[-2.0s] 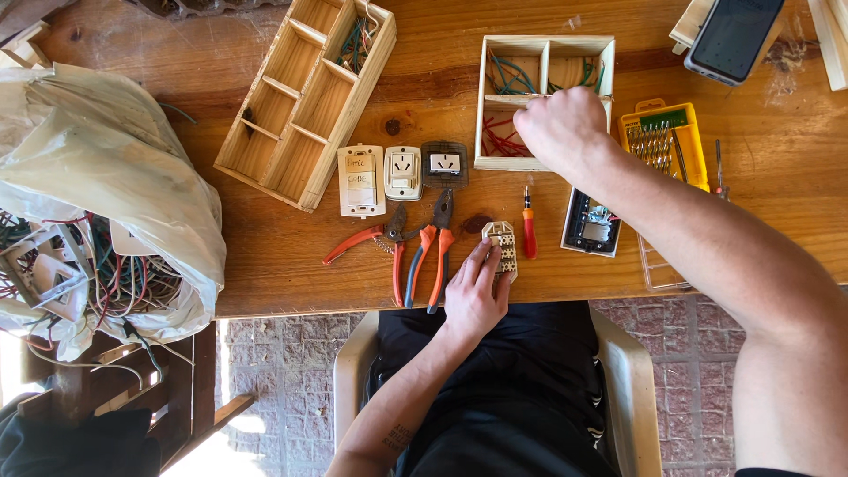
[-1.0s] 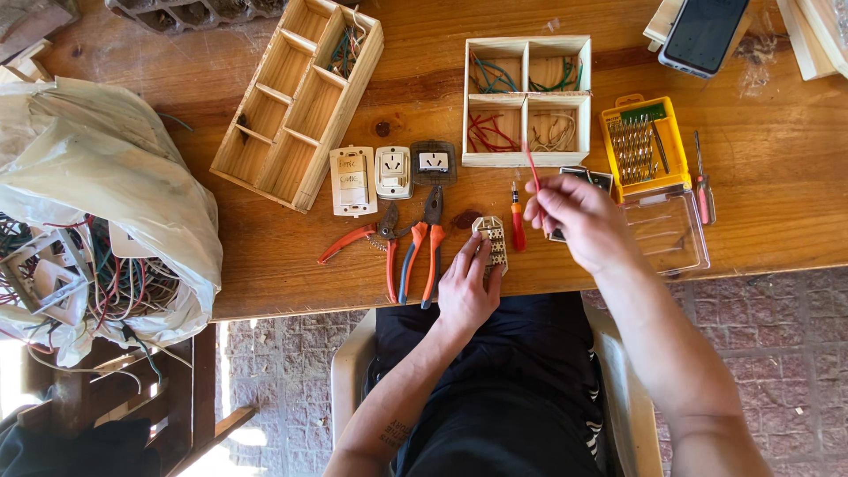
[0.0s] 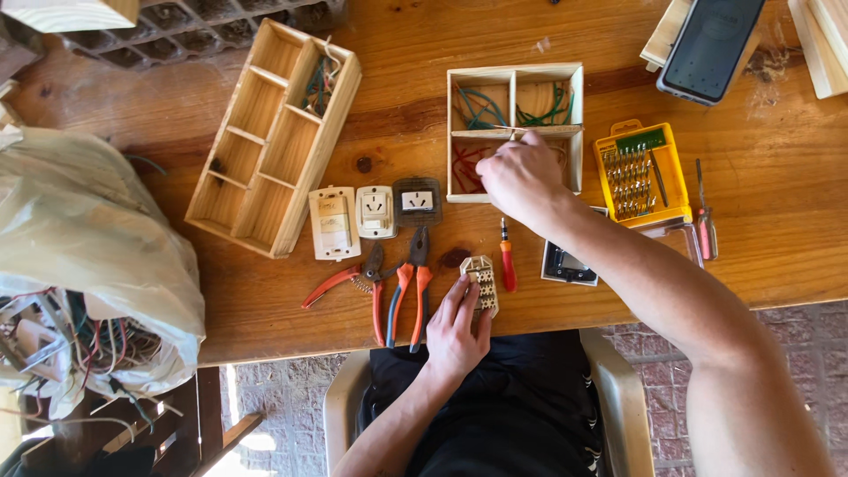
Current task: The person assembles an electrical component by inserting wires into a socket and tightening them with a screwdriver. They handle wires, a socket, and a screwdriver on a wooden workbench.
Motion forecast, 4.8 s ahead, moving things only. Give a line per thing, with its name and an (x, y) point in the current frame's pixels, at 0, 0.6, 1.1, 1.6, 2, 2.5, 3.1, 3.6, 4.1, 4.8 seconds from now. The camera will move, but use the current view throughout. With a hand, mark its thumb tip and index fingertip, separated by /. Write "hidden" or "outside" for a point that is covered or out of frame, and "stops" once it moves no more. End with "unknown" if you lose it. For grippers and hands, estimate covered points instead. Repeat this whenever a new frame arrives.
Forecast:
blue wire with stripped copper end: hidden hidden hidden hidden (487, 117) (495, 122) (510, 113) (503, 318) (458, 347) (466, 359)
short cream wire: hidden hidden hidden hidden (533, 133) hidden hidden (593, 368) (537, 338) (519, 298)
left hand: (492, 307)/(478, 284) (489, 307)/(475, 284) (487, 307)/(475, 284) (488, 307)/(476, 284) (489, 305)/(478, 282) (492, 303)/(479, 282) (490, 304)/(477, 281) (470, 362)/(449, 332) (454, 363)/(464, 365) (464, 359)/(478, 376)
right hand: (500, 177)/(500, 186) (561, 140)/(578, 155) (538, 166)/(554, 163) (542, 123)/(552, 123) (529, 120)/(532, 116) (526, 120)/(533, 105) (550, 120)/(549, 118) (549, 316)/(551, 313) (525, 291)/(523, 281) (474, 360)/(468, 357)

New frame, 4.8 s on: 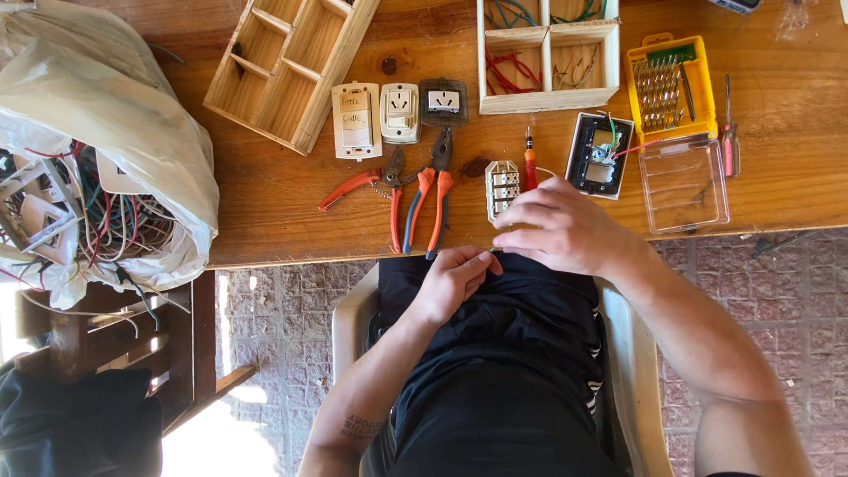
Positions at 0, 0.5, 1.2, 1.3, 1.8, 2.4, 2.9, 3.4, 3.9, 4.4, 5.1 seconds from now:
blue wire with stripped copper end: (492, 249) (506, 259) (506, 260) (507, 259) (509, 254) (489, 249) (508, 251) (508, 259) (508, 253) (505, 250) (517, 254)
left hand: (487, 254)/(500, 272) (499, 264)/(499, 263) (499, 268)/(495, 265) (497, 265)/(491, 262) (497, 261)/(490, 258) (482, 253)/(479, 249) (499, 257)/(499, 256) (496, 266)/(491, 261) (492, 261)/(490, 259) (491, 257)/(490, 253) (500, 264)/(499, 262)
right hand: (500, 246)/(495, 241) (512, 255)/(519, 249) (512, 256)/(523, 254) (512, 254)/(523, 252) (520, 249)/(529, 247) (556, 237)/(596, 244) (524, 259)/(515, 240) (522, 259)/(546, 262) (522, 248)/(531, 246) (522, 249)/(524, 241) (531, 248)/(541, 248)

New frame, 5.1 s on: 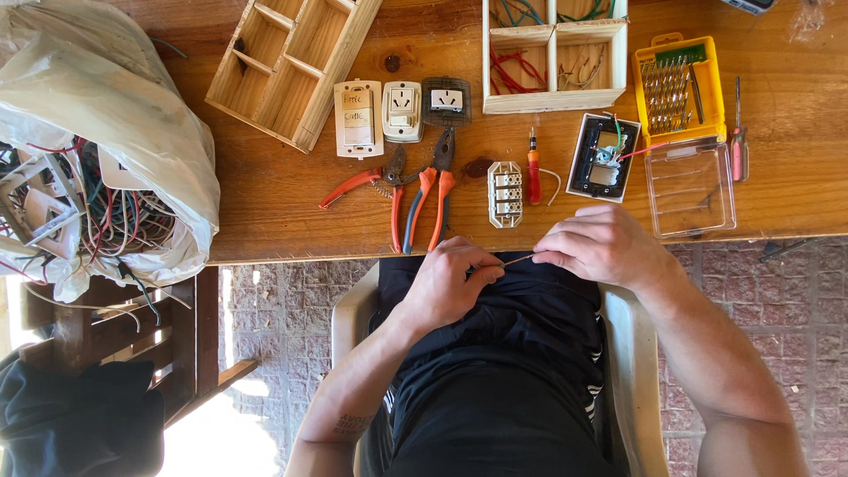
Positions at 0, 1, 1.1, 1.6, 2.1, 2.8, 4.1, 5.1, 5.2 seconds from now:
white socket module: (505, 193) (505, 193) (505, 193) (505, 193) (504, 192) (510, 210) (509, 224) (523, 223) (522, 224)
blue wire with stripped copper end: (518, 260) (514, 259) (515, 260) (490, 248) (548, 248) (563, 227) (549, 236) stops
left hand: (500, 269)/(500, 267) (497, 269)/(497, 265) (498, 271)/(496, 266) (496, 259)/(496, 256) (507, 219)/(492, 180) (530, 240)/(508, 175) (529, 249)/(503, 210) (529, 234)/(530, 224) (530, 233)/(529, 228)
right hand: (532, 254)/(542, 254) (530, 254)/(536, 253) (530, 254)/(537, 254) (502, 277)/(501, 259) (545, 259)/(538, 260) (574, 244)/(566, 234) (557, 235)/(554, 236) (573, 238)/(572, 235) (569, 238)/(568, 235)

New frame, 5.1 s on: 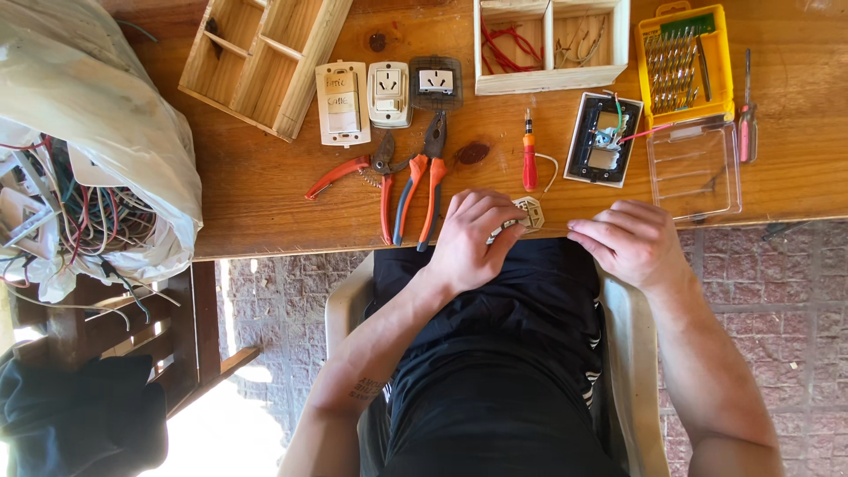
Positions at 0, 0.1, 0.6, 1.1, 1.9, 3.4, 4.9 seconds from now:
blue wire with stripped copper end: (551, 232) (549, 233) (554, 228) (575, 225) (562, 235) (549, 231) (550, 233)
left hand: (523, 227)/(524, 217) (525, 226)/(523, 221) (515, 220)/(510, 223) (503, 224)/(500, 224) (504, 221)/(509, 225) (496, 222)/(502, 233) (511, 233)/(506, 213)
right hand: (569, 231)/(569, 228) (565, 231)/(565, 227) (564, 227)/(564, 224) (591, 222)/(596, 251) (575, 230)/(586, 251) (572, 233)/(572, 235) (567, 232)/(580, 254)

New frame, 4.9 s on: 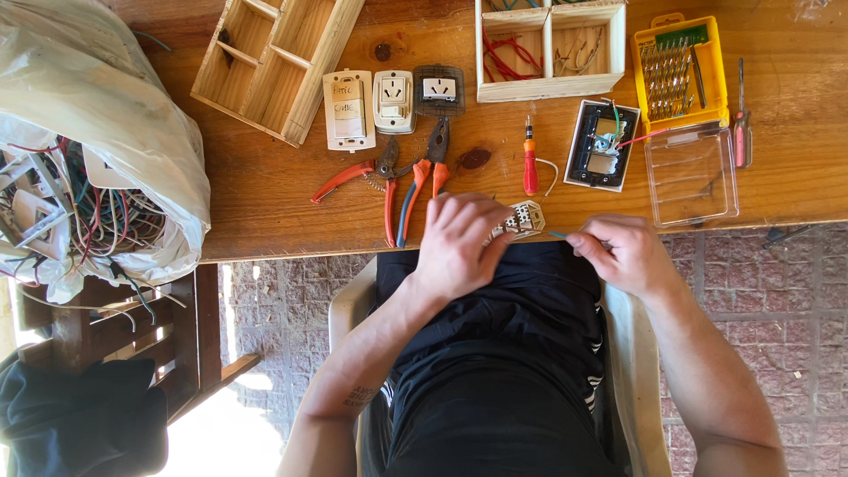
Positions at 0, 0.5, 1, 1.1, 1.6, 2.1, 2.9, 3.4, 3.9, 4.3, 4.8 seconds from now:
blue wire with stripped copper end: (553, 235) (541, 235) (576, 213) (580, 213) (550, 219) (545, 216) stops
left hand: (515, 232)/(510, 213) (524, 233)/(521, 240) (529, 244)/(518, 194) (525, 237)/(517, 202) (522, 224)/(517, 198) (524, 223)/(519, 200) stops
right hand: (569, 233)/(582, 255) (543, 239)/(551, 230) (584, 218)/(575, 210) (583, 217)/(568, 202) (558, 216)/(557, 219) (555, 212)/(556, 217) (555, 210)/(558, 219) (556, 209)/(558, 217) stops

